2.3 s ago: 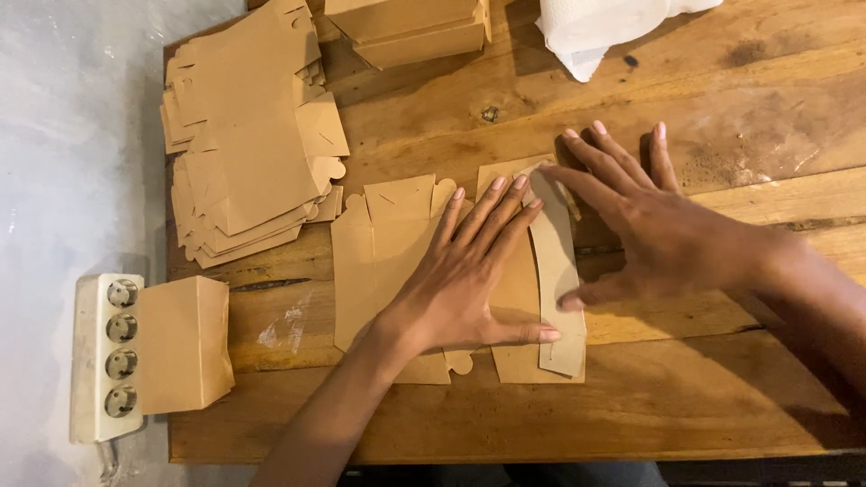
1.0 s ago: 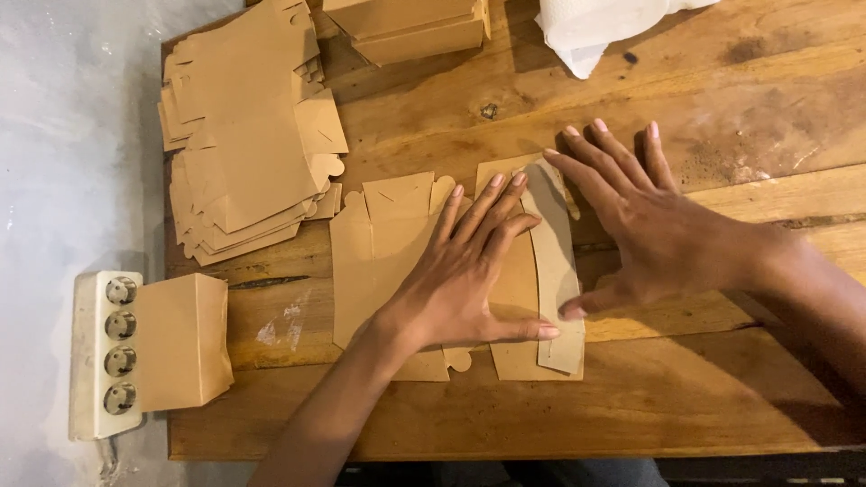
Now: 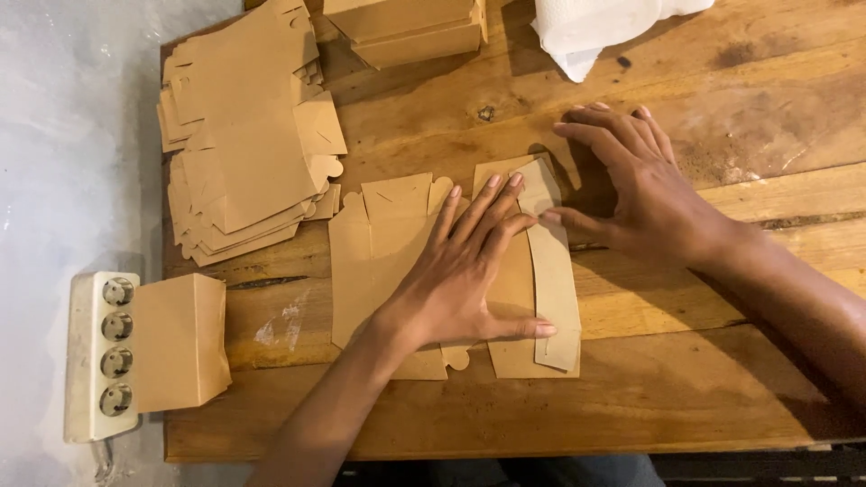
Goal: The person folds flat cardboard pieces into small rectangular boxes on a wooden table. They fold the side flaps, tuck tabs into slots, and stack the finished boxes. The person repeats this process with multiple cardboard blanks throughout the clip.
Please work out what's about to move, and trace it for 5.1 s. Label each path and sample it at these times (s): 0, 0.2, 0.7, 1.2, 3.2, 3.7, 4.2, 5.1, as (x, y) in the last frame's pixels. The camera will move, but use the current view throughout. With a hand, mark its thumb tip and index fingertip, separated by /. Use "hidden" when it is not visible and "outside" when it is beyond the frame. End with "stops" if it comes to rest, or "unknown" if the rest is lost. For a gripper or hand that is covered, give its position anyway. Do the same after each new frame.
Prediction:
flat die-cut cardboard box blank: (455, 272) (456, 270) (456, 270) (456, 270) (460, 285) (519, 230) (529, 275) (464, 214)
right hand: (550, 223)/(556, 125) (548, 201)/(566, 122) (560, 286)/(548, 146) (561, 334)/(517, 176) (590, 305)/(574, 309) (639, 192)/(630, 168) (665, 272)/(665, 263) (558, 360)/(530, 307)

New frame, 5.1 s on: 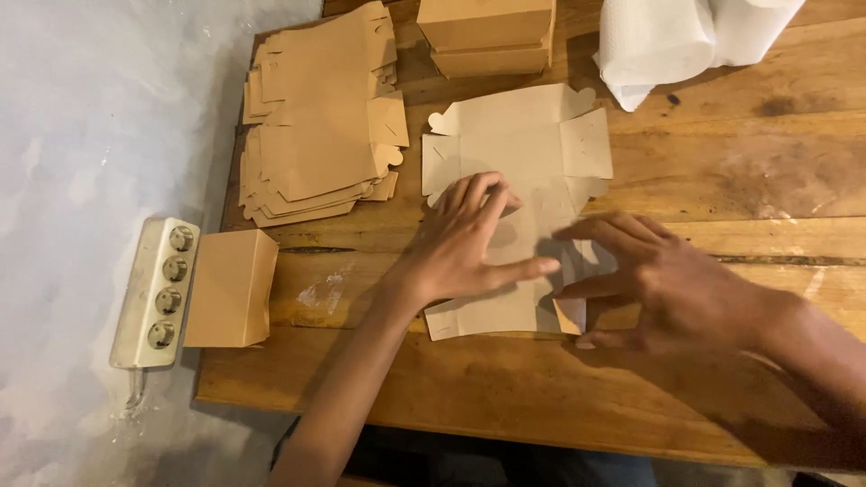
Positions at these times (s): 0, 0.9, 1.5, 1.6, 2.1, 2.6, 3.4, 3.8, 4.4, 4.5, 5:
left hand: (547, 273)/(517, 215) (557, 310)/(544, 180) stops
right hand: (580, 353)/(558, 304) (566, 303)/(534, 242) (568, 312)/(531, 235) (567, 320)/(532, 228) (563, 321)/(530, 227) (567, 291)/(534, 220) (562, 325)/(528, 231) (564, 298)/(532, 224) (562, 323)/(531, 221) (563, 329)/(530, 229) (563, 311)/(533, 223)

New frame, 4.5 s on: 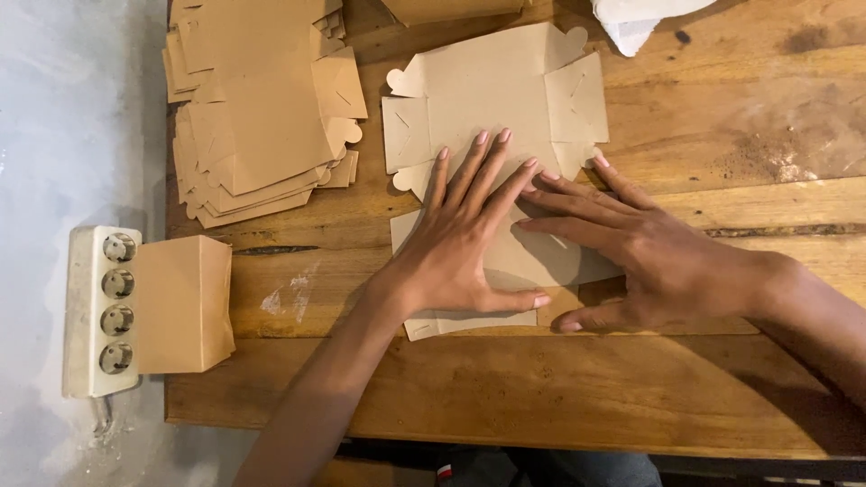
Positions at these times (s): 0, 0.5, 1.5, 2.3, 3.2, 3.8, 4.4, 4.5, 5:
flat die-cut cardboard box blank: (494, 181) (496, 181) (512, 173) (522, 169) stops
left hand: (549, 304)/(533, 158) (549, 305)/(533, 158) (421, 314)/(448, 180) (476, 310)/(460, 178) (489, 333)/(457, 170) (477, 299)/(461, 171) (483, 329)/(467, 173) (485, 331)/(468, 173) (475, 294)/(469, 175)
right hand: (561, 334)/(517, 220) (560, 314)/(521, 213) (609, 313)/(543, 197) (598, 306)/(509, 239) (554, 316)/(484, 307) (561, 315)/(489, 310) (570, 305)/(491, 306) stops

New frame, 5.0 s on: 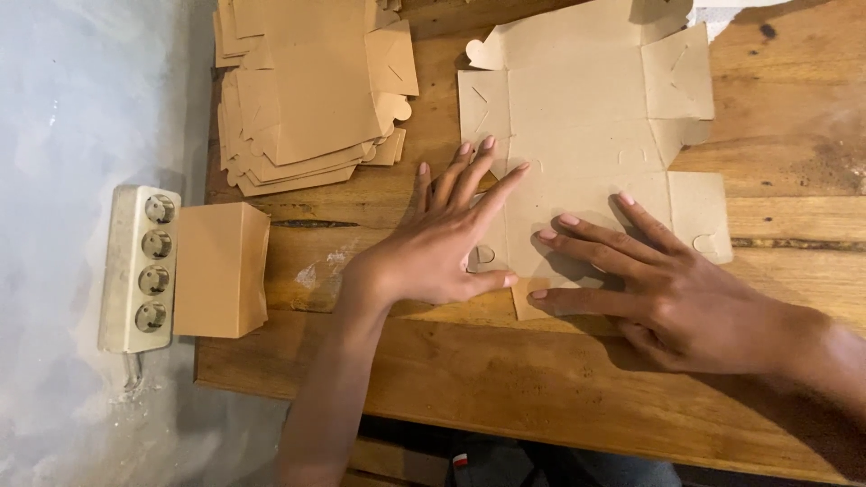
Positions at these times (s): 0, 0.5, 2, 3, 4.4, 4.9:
flat die-cut cardboard box blank: (585, 158) (586, 158) (585, 160) (586, 160) (593, 143) (584, 136)
left hand: (516, 285)/(523, 162) (519, 307)/(520, 159) (518, 309)/(521, 158) (514, 284)/(520, 153) (499, 266)/(479, 258) (613, 304)/(625, 248)
right hand: (619, 307)/(537, 297) (619, 312)/(538, 298) (620, 306)/(540, 297) (645, 298)/(569, 269) (681, 245)/(721, 257) (640, 294)/(663, 269)

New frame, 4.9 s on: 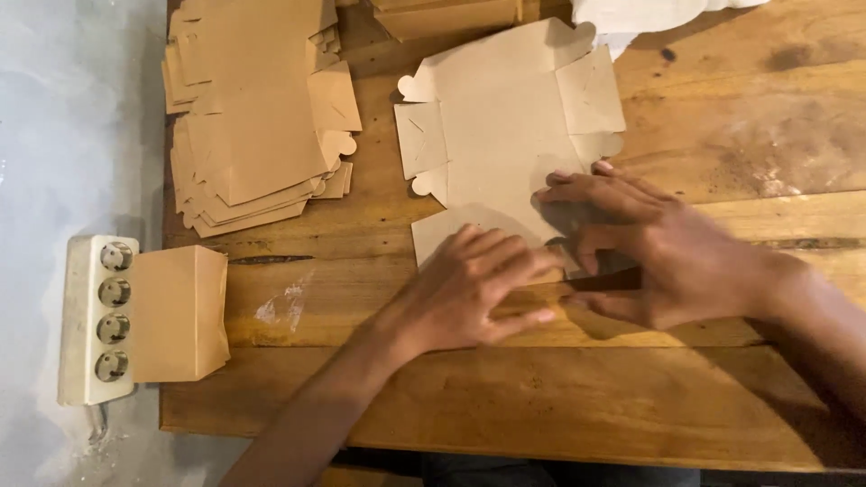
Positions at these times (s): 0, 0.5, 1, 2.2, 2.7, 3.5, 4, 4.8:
left hand: (551, 318)/(558, 264) (559, 329)/(565, 285) (561, 318)/(566, 286) (560, 317)/(565, 288) (559, 317)/(565, 287) (560, 317)/(566, 287) (560, 316)/(564, 287) (490, 271)/(509, 261)
right hand: (575, 306)/(593, 281) (596, 297)/(554, 187) (587, 275)/(557, 186) (588, 264)/(559, 189) (596, 289)/(557, 190) (587, 291)/(555, 191) (588, 274)/(559, 192) (581, 283)/(521, 226)

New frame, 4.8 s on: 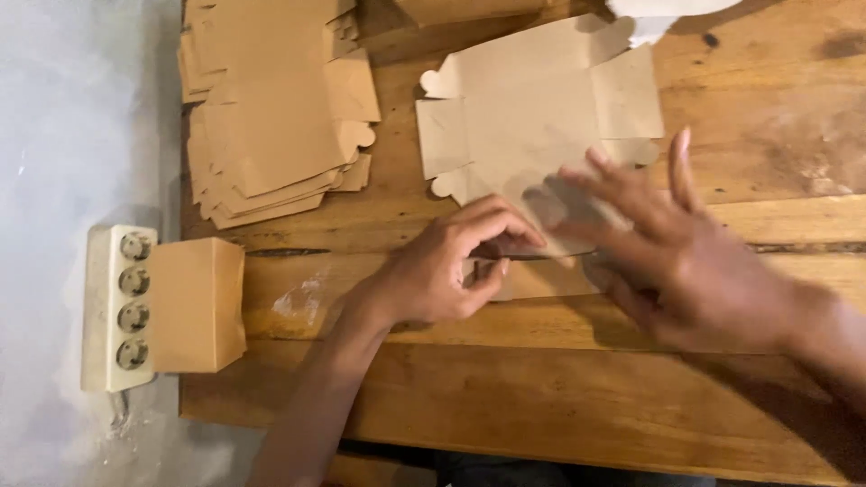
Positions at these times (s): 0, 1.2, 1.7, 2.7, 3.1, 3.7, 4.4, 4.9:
left hand: (512, 268)/(533, 258) (478, 260)/(485, 240) (484, 295)/(490, 244) (485, 281)/(486, 243) (484, 300)/(487, 241) (486, 276)/(488, 238) (487, 302)/(491, 231) (486, 273)/(485, 237)
right hand: (607, 282)/(546, 223) (597, 299)/(505, 274) (593, 297)/(506, 274) (591, 302)/(504, 277) stops

